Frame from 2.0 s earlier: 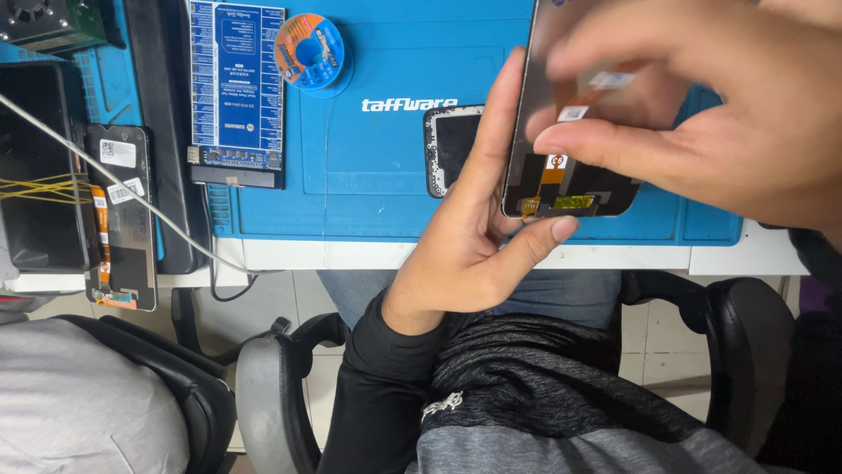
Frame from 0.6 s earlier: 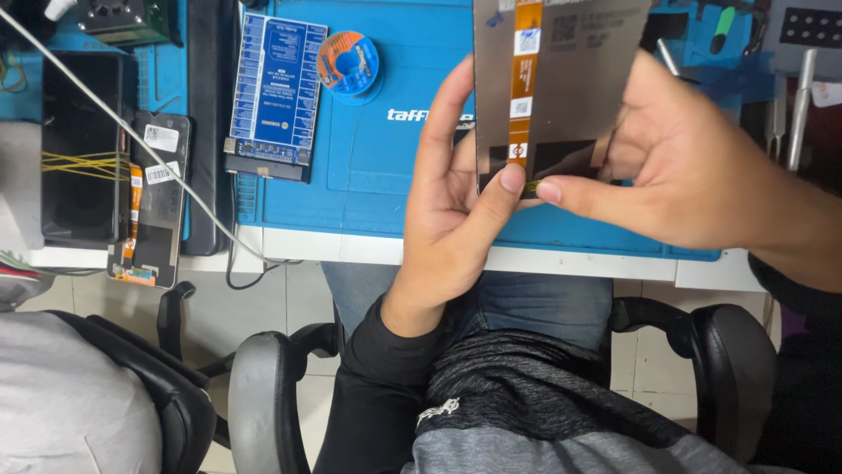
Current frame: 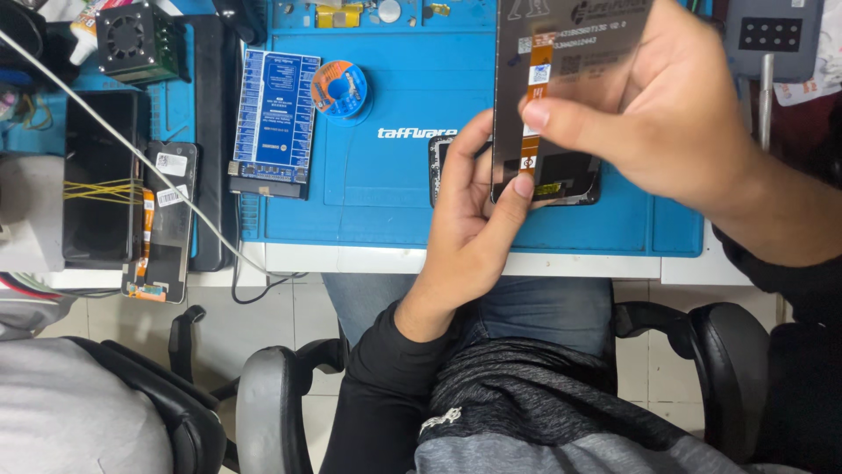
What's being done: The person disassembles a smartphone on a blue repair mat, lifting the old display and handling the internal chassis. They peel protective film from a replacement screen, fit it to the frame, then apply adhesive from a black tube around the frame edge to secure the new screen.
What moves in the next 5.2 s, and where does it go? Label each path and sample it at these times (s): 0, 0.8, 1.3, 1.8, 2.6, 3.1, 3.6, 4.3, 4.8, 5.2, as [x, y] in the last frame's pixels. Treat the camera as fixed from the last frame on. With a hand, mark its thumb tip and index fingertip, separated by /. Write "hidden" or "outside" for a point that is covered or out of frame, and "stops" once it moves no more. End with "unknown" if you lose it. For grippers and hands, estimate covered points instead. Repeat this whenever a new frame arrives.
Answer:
replacement screen with orange flex cable: [563, 76] [446, 136] [352, 129] [351, 0] [730, 40] hidden hidden hidden hidden hidden
small blue tape strip: hidden [611, 134] hidden hidden [703, 180] [741, 176] hidden hidden [808, 160] [808, 160]
silver craft knife: [766, 103] [766, 103] [766, 103] [766, 103] [766, 103] [766, 103] [766, 103] [744, 109] [780, 127] [800, 114]
left hand: [527, 182]/[499, 116] [415, 195]/[395, 132] [332, 188]/[305, 123] outside [683, 21]/outside [615, 48]/[644, 35] [592, 55]/[607, 46] [746, 142]/[771, 140] [761, 114]/[780, 113] unknown
right hand: [556, 115]/[561, 40] [602, 142]/[614, 121] [607, 127]/[613, 117] [614, 124]/[622, 114] [689, 192]/[675, 180] [699, 187]/[714, 165] [800, 162]/[788, 138] [729, 175]/[737, 184] [840, 210]/[833, 220] [817, 212]/[800, 229]

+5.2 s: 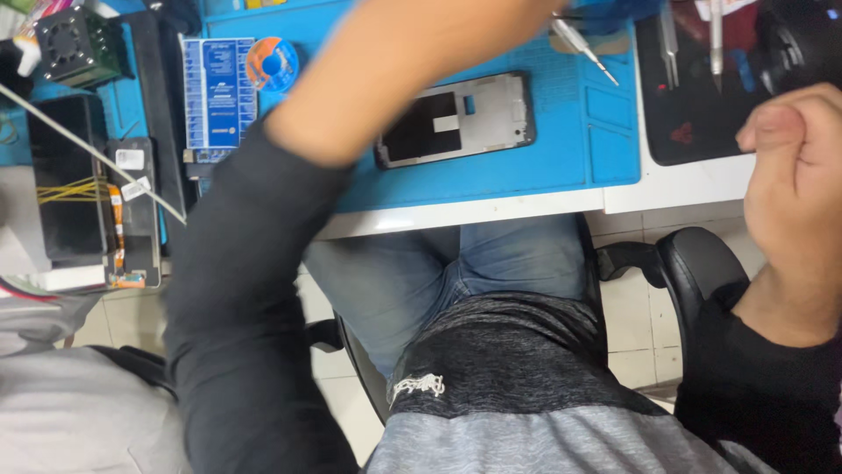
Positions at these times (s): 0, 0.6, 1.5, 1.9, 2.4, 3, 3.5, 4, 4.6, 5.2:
blue wire spool with orange label: [274, 65] [274, 65] [274, 65] [274, 65] [292, 57] [354, 139] [370, 271] [403, 212] [432, 204] [124, 87]
small white tube cap: hidden hidden hidden hidden hidden hidden [683, 139] [683, 139] [683, 139] [648, 108]
right hand: [776, 129]/[762, 149] [514, 222]/[549, 182] [758, 75]/[767, 73] [711, 20]/outside [701, 40]/[713, 1] [551, 190]/[560, 88] [456, 187]/[449, 196] [467, 174]/[458, 174] [463, 191]/[454, 174] [629, 137]/[654, 76]

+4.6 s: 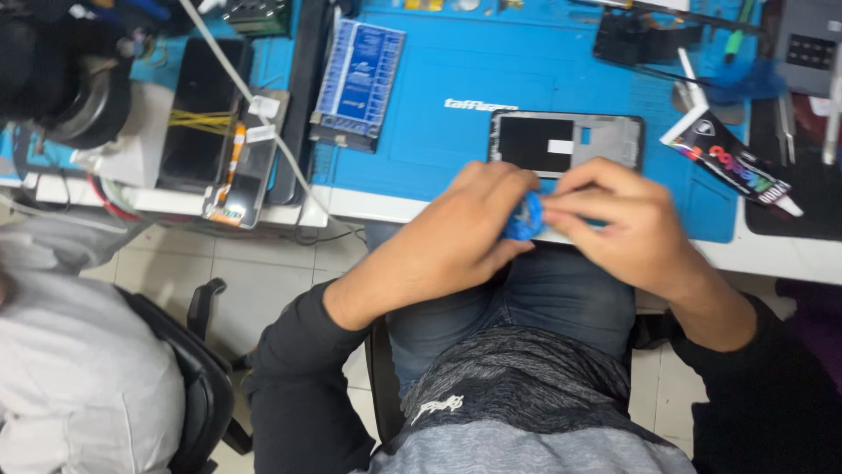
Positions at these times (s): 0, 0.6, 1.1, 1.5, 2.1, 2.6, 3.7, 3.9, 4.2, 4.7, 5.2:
phone chassis frame: [566, 145] [566, 145] [566, 145] [566, 145] [566, 145] [566, 145] [566, 145] [566, 145] [569, 155] [577, 173] [577, 172]
blue wire spool with orange label: [524, 216] [247, 49] [262, 52] stops
black adhesive tube: [730, 161] [719, 163] outside [711, 188] [652, 216] [688, 194] [712, 180] [730, 175] [729, 189] [625, 254] [618, 266]
small white tube cap: [791, 207] [764, 172] [741, 142] [609, 218] [532, 205] [448, 79] [415, 70] stops
left hand: [523, 250]/[534, 181] [270, 73]/[226, 21] [416, 135]/[436, 86] [577, 239]/[591, 216] [543, 226]/[544, 187] [444, 90]/[434, 78] [443, 118]/[422, 129] [489, 186]/[497, 72] [514, 216]/[504, 113] [519, 262]/[522, 210] [520, 257]/[525, 209]
right hand: [543, 216]/[539, 197] [702, 207]/[738, 157] [774, 164]/[819, 106] [729, 197]/[703, 179] [604, 238]/[608, 206] [654, 207]/[654, 178] [683, 187]/[679, 163] [712, 175]/[703, 167] [680, 196]/[684, 171] [581, 280]/[575, 241] [573, 298]/[568, 249]

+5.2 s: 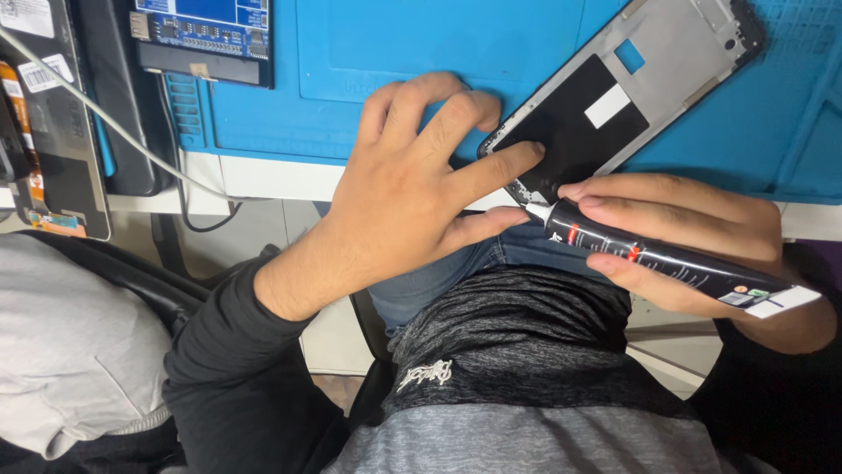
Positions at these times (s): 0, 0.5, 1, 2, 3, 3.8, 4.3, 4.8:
phone chassis frame: [618, 97] [618, 97] [619, 99] [617, 100] [618, 98] [607, 102] [607, 102] [575, 80]
black adhesive tube: [671, 261] [674, 258] [679, 263] [689, 262] [698, 254] [795, 215] [569, 316] [355, 196]
left hand: [522, 221]/[531, 154] [517, 218]/[526, 155] [513, 220]/[526, 159] [519, 220]/[531, 155] [518, 222]/[530, 156] [517, 235]/[514, 140] [478, 255]/[480, 198] [252, 143]/[260, 58]
right hand: [589, 261]/[589, 205] [589, 252]/[583, 202] [594, 255]/[590, 206] [600, 254]/[593, 212] [618, 256]/[604, 214] [676, 221]/[671, 168] [506, 303]/[559, 281] [604, 138]/outside

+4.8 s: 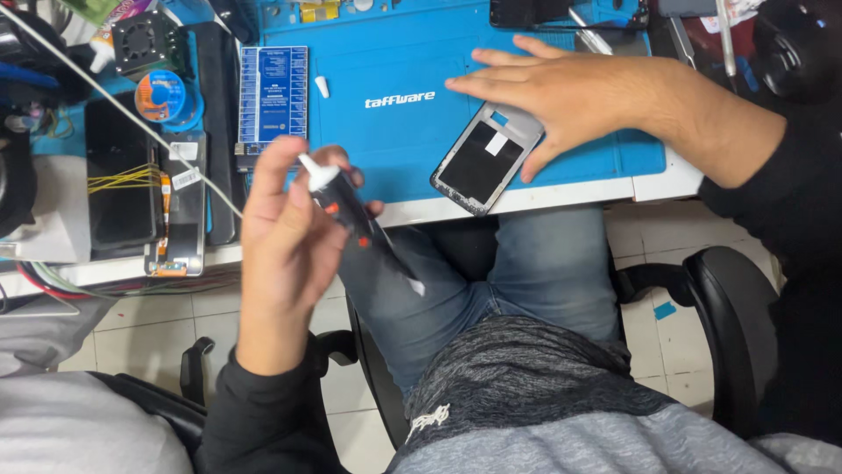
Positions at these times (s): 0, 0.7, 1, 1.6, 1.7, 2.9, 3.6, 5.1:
phone chassis frame: [495, 145] [514, 141] [519, 145] [525, 150] [525, 151] [538, 153] [525, 149] [509, 133]
black adhesive tube: [362, 221] [344, 210] [329, 206] [329, 207] [329, 207] [332, 206] [421, 236] [429, 280]
left hand: [298, 190]/[302, 147] [327, 159]/[361, 149] [309, 160]/[344, 153] [306, 160]/[345, 157] [306, 160]/[345, 156] [308, 159]/[348, 157] [412, 237]/[429, 211] [431, 289]/[442, 261]
right hand: [533, 183]/[450, 86] [514, 227]/[465, 186] [517, 231]/[473, 206] [520, 229]/[476, 214] [523, 231]/[476, 216] [555, 239]/[518, 229] [544, 221]/[515, 153] [495, 199]/[477, 114]

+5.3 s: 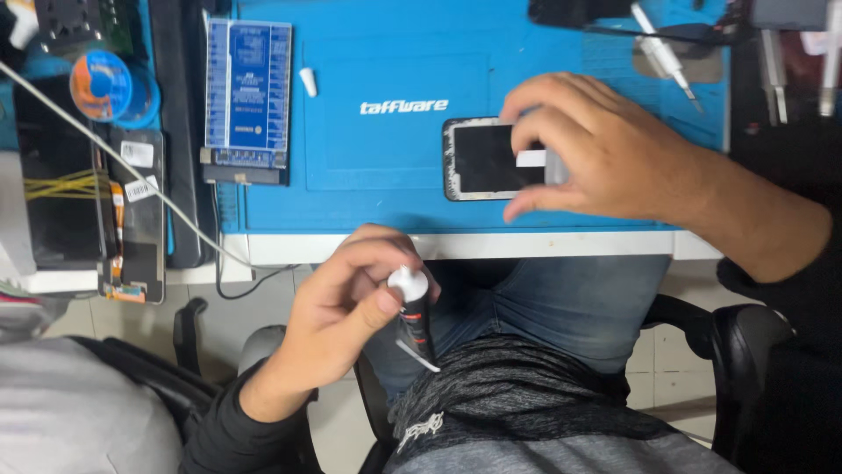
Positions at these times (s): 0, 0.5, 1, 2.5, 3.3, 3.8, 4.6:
phone chassis frame: [526, 158] [563, 135] [563, 135] [517, 174] [522, 165] stops
black adhesive tube: [414, 316] [500, 227] [689, 84] [555, 157] [579, 170] [581, 176] [585, 187]
left hand: [394, 295]/[413, 263] [418, 177]/[422, 141] [436, 215]/[377, 87] [436, 233]/[438, 118] [466, 174]/[450, 116] [473, 172]/[463, 121] [472, 175]/[463, 120]
right hand: [516, 214]/[527, 154] [479, 258]/[494, 190] [621, 100]/[606, 30] [509, 185]/[491, 134] [530, 215]/[512, 160] [532, 225]/[512, 174] [536, 228]/[516, 181]

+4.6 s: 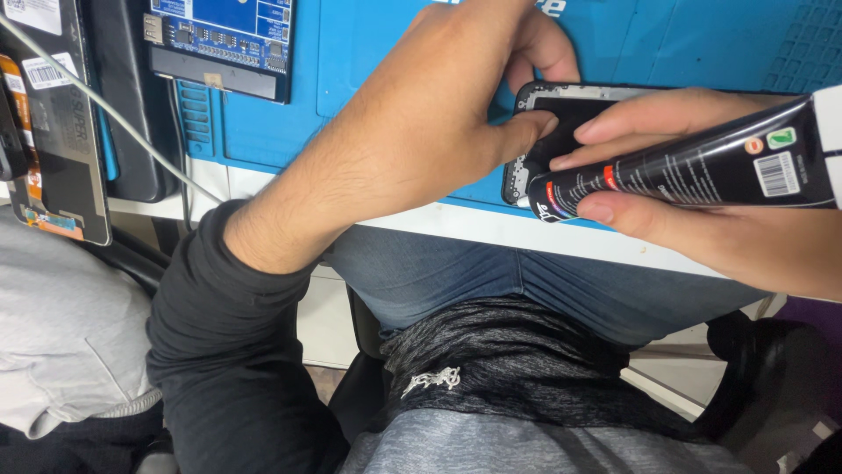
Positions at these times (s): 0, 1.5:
left hand: [539, 123]/[556, 42] [536, 123]/[565, 7]

